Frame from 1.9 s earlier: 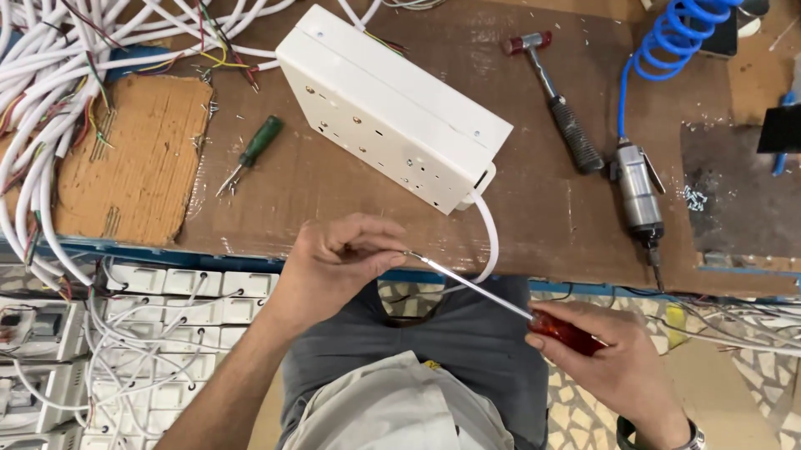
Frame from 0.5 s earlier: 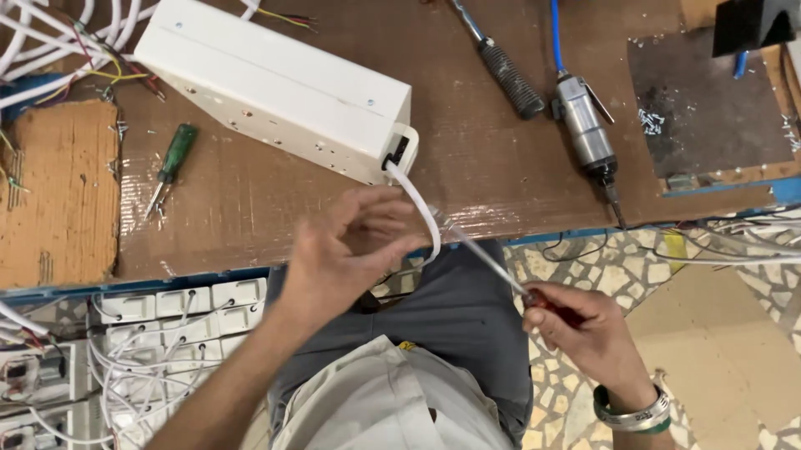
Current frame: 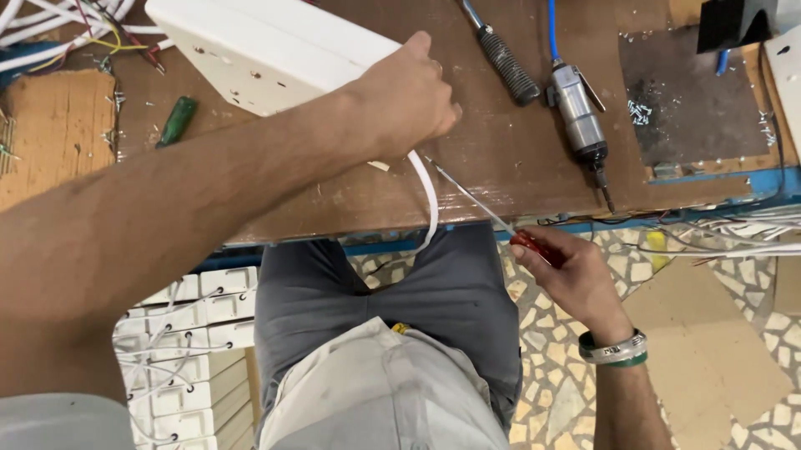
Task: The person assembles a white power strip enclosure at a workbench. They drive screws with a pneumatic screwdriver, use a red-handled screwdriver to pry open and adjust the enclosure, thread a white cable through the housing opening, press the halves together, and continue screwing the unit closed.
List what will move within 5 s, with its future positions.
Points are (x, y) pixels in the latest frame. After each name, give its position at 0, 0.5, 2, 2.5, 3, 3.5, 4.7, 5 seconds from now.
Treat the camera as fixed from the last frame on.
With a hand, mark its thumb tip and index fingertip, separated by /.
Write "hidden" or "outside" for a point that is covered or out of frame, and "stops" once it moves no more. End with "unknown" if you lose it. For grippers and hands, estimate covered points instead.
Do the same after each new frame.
white power strip enclosure with cable: (290, 60) (301, 68) (303, 71) (307, 81) (304, 101) (280, 49) (272, 62) (267, 63)
red-handled screwdriver: (503, 226) (496, 218) (486, 189) (488, 193) (489, 207) (469, 242) (450, 255) (454, 239)
left hand: (417, 117)/(426, 110) (395, 165)/(415, 127) (396, 158)/(420, 129) (397, 160)/(414, 134) (435, 91)/(402, 31) (397, 116)/(388, 95) (393, 108)/(372, 102) (397, 97)/(371, 85)
right hand: (517, 255)/(519, 230) (511, 248)/(512, 222) (504, 216)/(501, 185) (508, 219)/(502, 188) (504, 228)/(516, 216) (478, 266)/(488, 256) (471, 267)/(466, 274) (468, 260)/(484, 251)

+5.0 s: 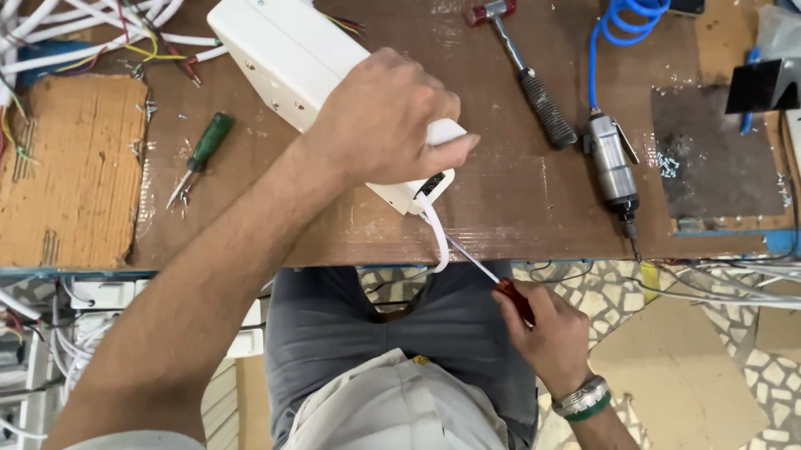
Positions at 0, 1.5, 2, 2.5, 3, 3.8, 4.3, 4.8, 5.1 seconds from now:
white power strip enclosure with cable: (325, 90) (311, 66) (313, 63) (307, 63) (316, 72) (310, 85) (311, 85) (307, 61) (296, 50)
red-handled screwdriver: (488, 274) (500, 243) (478, 246) (476, 246) (472, 257) (472, 255) (468, 254) (471, 235) (466, 225)
left hand: (463, 138)/(433, 123) (435, 109)/(433, 99) (444, 110)/(426, 105) (443, 108)/(422, 103) (453, 112)/(431, 105) (434, 115)/(408, 106) (443, 114)/(419, 101) (438, 82)/(422, 73) (430, 82)/(407, 76)
right hand: (502, 295)/(520, 288) (514, 263)/(525, 242) (496, 271)/(514, 252) (488, 271)/(507, 257) (497, 272)/(496, 291) (486, 274)/(499, 268) (482, 278)/(494, 261) (484, 256)/(493, 244) (483, 257)/(492, 232)

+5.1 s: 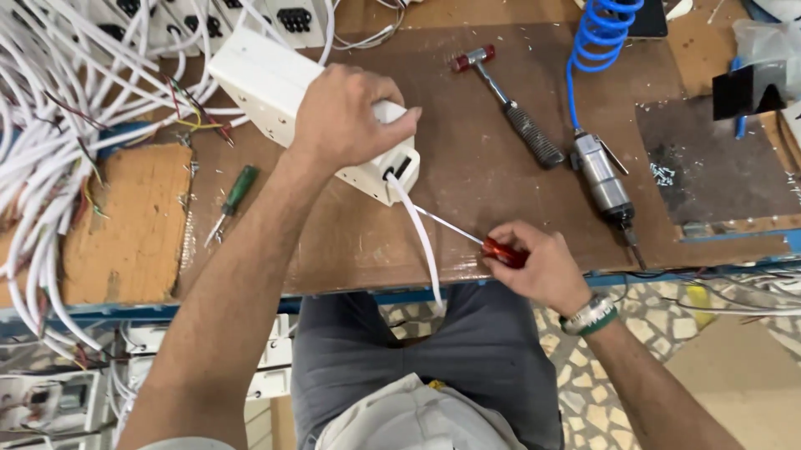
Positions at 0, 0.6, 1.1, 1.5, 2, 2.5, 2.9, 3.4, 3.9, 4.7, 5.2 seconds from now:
white power strip enclosure with cable: (300, 106) (321, 108) (322, 109) (318, 107) (319, 106) (315, 112) (310, 113) (291, 123) (294, 121) (304, 114) (297, 117)
red-handled screwdriver: (469, 236) (475, 236) (473, 240) (474, 234) (472, 235) (470, 235) (471, 233) (463, 250) (466, 243) (493, 209) (491, 211)
left hand: (408, 113)/(390, 111) (406, 111)/(395, 111) (406, 114)/(395, 113) (404, 111)/(396, 113) (407, 111)/(394, 112) (402, 112)/(395, 112) (405, 112)/(397, 107) (398, 126)/(382, 123) (401, 119)/(385, 119) stops
right hand: (490, 265)/(494, 240) (493, 259)/(503, 241) (484, 261)/(493, 247) (495, 256)/(504, 245) (492, 260)/(503, 245) (490, 256)/(497, 239) (490, 255)/(502, 237) (476, 271)/(487, 253) (482, 268)/(487, 242) (505, 232)/(514, 208) (508, 238)/(521, 221)

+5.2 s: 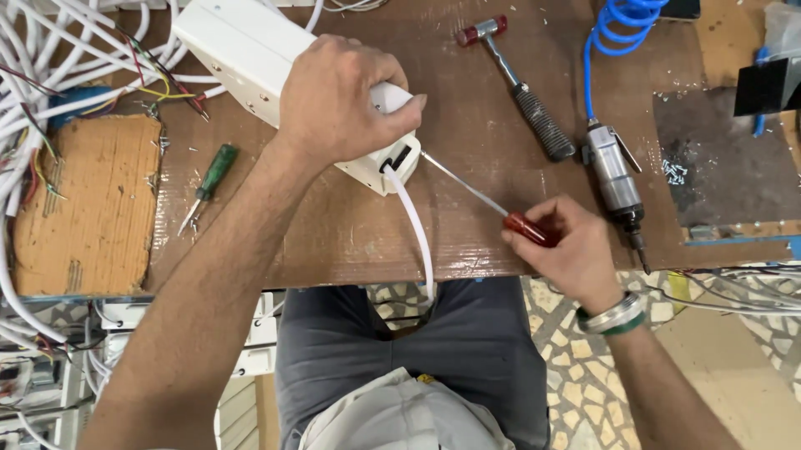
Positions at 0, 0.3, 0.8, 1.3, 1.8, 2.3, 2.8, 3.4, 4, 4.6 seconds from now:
white power strip enclosure with cable: (288, 87) (289, 83) (293, 90) (285, 89) (286, 91) (287, 94) (281, 96) (283, 93) (276, 101) (269, 104)
red-handled screwdriver: (496, 207) (494, 213) (500, 213) (497, 210) (499, 208) (500, 206) (500, 200) (494, 208) (482, 206) (474, 208)
left hand: (408, 95)/(392, 100) (412, 100)/(393, 101) (414, 121)/(387, 113) (402, 115)/(384, 110) (401, 117)/(385, 112) (406, 115)/(385, 108) (402, 112)/(382, 112) (401, 115)/(384, 109) (396, 112)/(380, 108) (391, 117)/(372, 114)
right hand: (511, 238)/(527, 222) (516, 232)/(524, 261) (510, 251)/(521, 237) (508, 246)/(529, 227) (516, 243)/(526, 231) (518, 238)/(529, 218) (520, 230)/(529, 208) (516, 219)/(513, 236) (509, 235)/(521, 227) (505, 240)/(512, 220)

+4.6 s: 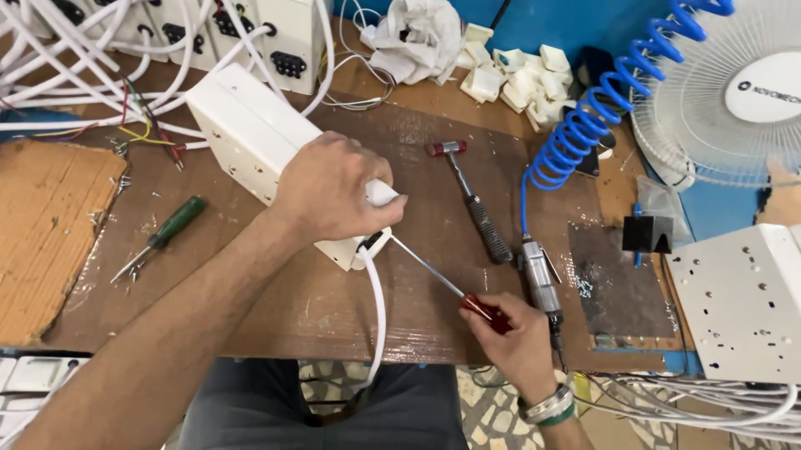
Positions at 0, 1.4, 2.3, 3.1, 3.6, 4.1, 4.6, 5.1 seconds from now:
white power strip enclosure with cable: (283, 165) (284, 170) (306, 174) (301, 197) (218, 309) (369, 224) (275, 326) (169, 417)
red-handled screwdriver: (453, 288) (459, 285) (430, 275) stops
left hand: (393, 199)/(374, 192) (399, 202)/(374, 193) (406, 204)/(379, 195) (337, 267)/(281, 222) (286, 359)/(218, 296) (316, 314)/(335, 296) outside/(248, 417) outside/(198, 436)
right hand: (465, 319)/(473, 302) (475, 303)/(476, 287) (394, 235)/(390, 245) (431, 248)/(415, 265) unknown

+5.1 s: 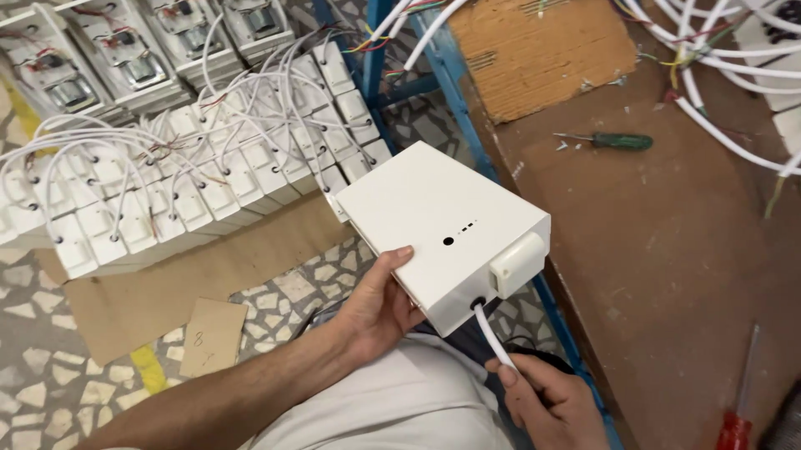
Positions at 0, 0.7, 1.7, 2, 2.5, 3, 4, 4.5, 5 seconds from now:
white power strip enclosure with cable: (441, 231) (331, 259) (307, 274) (286, 275) (297, 240) (290, 232) (310, 217) (317, 220) (332, 231)
left hand: (408, 256)/(427, 258) (306, 244)/(307, 255) (304, 307)/(318, 297) (289, 305)/(301, 295) (289, 270)/(308, 265) (303, 256)/(319, 253) (315, 235)/(300, 228) (321, 233)/(317, 229) (325, 278)/(323, 283)
right hand: (506, 376)/(490, 369) (427, 365)/(415, 363) (280, 364)/(294, 380) (288, 354)/(292, 375) (302, 320)/(296, 332) (306, 326)/(305, 334) (416, 362)/(404, 362) (425, 386)/(416, 367) (457, 259)/(446, 234)

